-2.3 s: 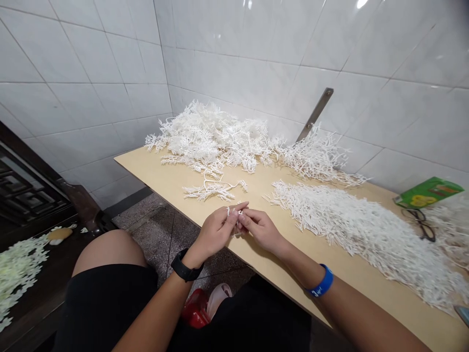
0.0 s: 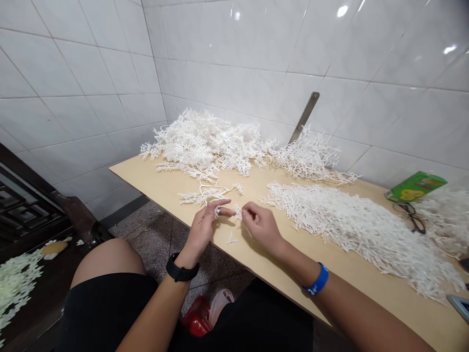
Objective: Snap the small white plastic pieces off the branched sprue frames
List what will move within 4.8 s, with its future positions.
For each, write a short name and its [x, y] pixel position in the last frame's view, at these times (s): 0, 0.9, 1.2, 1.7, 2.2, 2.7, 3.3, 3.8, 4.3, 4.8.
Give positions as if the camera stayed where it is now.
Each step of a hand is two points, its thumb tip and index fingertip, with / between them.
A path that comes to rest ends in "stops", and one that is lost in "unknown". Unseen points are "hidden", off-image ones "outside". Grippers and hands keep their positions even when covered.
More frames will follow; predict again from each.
small white plastic sprig: [218, 211] [228, 217] [230, 223] [223, 213] [230, 217] [218, 212] [226, 215] [228, 217] [221, 212] [227, 216]
left hand: [213, 201]/[229, 201] [231, 213]/[242, 205] [225, 206]/[238, 211] [218, 202]/[235, 199] [229, 210]/[243, 202] [212, 199]/[231, 205] [224, 206]/[239, 200] [220, 202]/[230, 211] [217, 202]/[232, 199] [227, 209]/[242, 205]
right hand: [245, 214]/[243, 220] [230, 225]/[234, 232] [233, 230]/[236, 238] [264, 202]/[257, 196] [232, 221]/[234, 228] [246, 214]/[246, 220] [228, 221]/[228, 218] [237, 227]/[239, 233] [255, 204]/[249, 203] [225, 225]/[225, 227]

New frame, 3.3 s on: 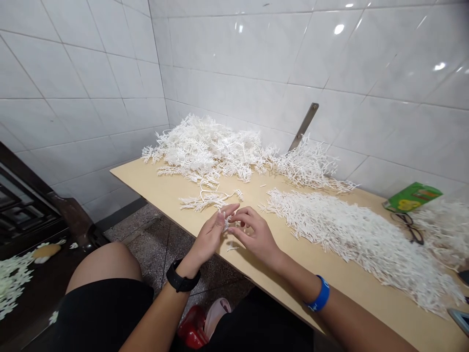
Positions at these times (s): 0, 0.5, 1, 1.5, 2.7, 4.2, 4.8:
left hand: [224, 212]/[239, 207] [221, 208]/[230, 217] [217, 208]/[232, 205] [227, 216]/[242, 212] [230, 219]/[238, 205] [210, 206]/[221, 202] [234, 222]/[240, 216]
right hand: [228, 228]/[228, 224] [237, 234]/[239, 240] [255, 210]/[249, 209] [225, 232]/[225, 234] [228, 233]/[226, 233] [240, 239]/[238, 245] [243, 225]/[237, 225]

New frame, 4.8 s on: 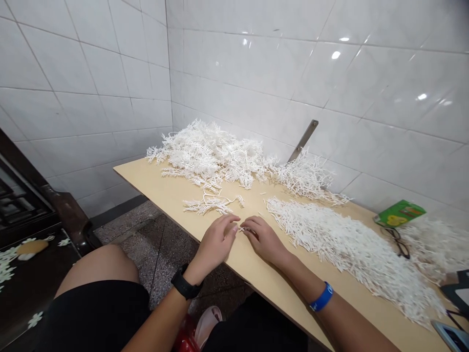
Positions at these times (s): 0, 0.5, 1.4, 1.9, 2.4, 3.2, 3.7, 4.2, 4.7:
small white plastic sprig: [240, 229] [245, 230] [243, 239] [242, 241] [241, 245] hidden hidden hidden hidden
left hand: [237, 227]/[242, 221] [240, 231]/[241, 232] [241, 235]/[255, 224] [244, 232]/[254, 235] [241, 229]/[250, 235] [216, 213]/[231, 212] [212, 213]/[226, 210] [221, 218]/[233, 223] [248, 239]/[256, 229]
right hand: [244, 230]/[238, 229] [241, 238]/[239, 226] [240, 240]/[240, 261] [240, 243]/[246, 263] [238, 251]/[243, 268] [272, 222]/[263, 204] [259, 218]/[257, 207] [232, 227]/[232, 211] [259, 243]/[253, 238]

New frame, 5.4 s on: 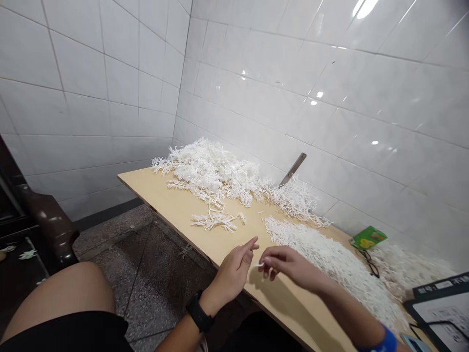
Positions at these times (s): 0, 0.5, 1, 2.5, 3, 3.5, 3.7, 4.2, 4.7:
white branched plastic sprue frame: [217, 220] [217, 220] [209, 225] [225, 234] [224, 235] [221, 229] [232, 228] [222, 225] [222, 225]
white plastic twig cluster: hidden hidden hidden hidden hidden hidden [208, 187] [263, 240] [253, 243]
left hand: [252, 251]/[257, 238] [246, 242]/[255, 238] [220, 260]/[227, 250] [214, 219]/[213, 213] [198, 203]/[200, 203] [198, 189]/[201, 189] [210, 188]/[210, 186] [265, 241]/[266, 237] [252, 236]/[251, 241]
right hand: [263, 259]/[262, 268] [247, 225]/[244, 214] [239, 223]/[232, 218] [252, 254]/[254, 262] [254, 249]/[254, 258] [251, 257]/[251, 266] [257, 248]/[252, 251] [259, 242]/[257, 234] [261, 241]/[257, 234]

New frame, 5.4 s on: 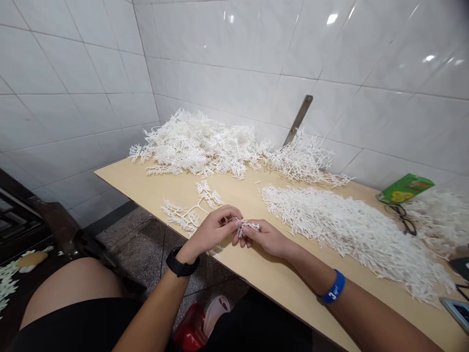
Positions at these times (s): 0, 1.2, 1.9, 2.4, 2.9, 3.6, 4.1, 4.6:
white plastic twig cluster: [246, 229] [251, 223] [243, 225] [248, 227] [246, 229] [247, 230] [233, 212] [238, 214]
left hand: [241, 222]/[242, 226] [245, 224]/[255, 216] [240, 217]/[249, 217] [243, 225]/[256, 223] [243, 223]/[253, 222] [244, 224]/[254, 222] [230, 202]/[233, 222] [234, 205]/[240, 212]
right hand: [242, 228]/[237, 243] [242, 228]/[244, 236] [242, 226]/[242, 238] [238, 229]/[233, 242] [239, 233]/[233, 244] [235, 226]/[243, 246] [224, 249]/[239, 262] [247, 215]/[246, 226]

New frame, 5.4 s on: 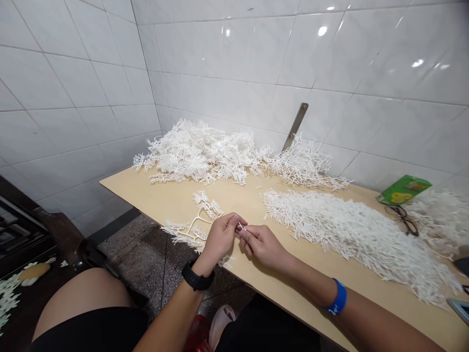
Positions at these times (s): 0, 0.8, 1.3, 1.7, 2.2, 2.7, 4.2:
white branched plastic sprue frame: [194, 223] [194, 223] [194, 223] [194, 223] [214, 214] [213, 223] [235, 208]
white plastic twig cluster: [240, 228] [235, 216] hidden hidden hidden hidden hidden
left hand: [241, 217]/[246, 227] [234, 210]/[239, 213] [246, 236]/[246, 253] [237, 284]/[213, 310] [199, 234]/[204, 236] [232, 250]/[240, 243] [256, 214]/[247, 235]
right hand: [240, 230]/[247, 252] [258, 223]/[248, 210] [250, 223]/[241, 220] [239, 251]/[224, 245] [245, 243]/[229, 225] [246, 241]/[233, 222] [242, 216]/[241, 227]

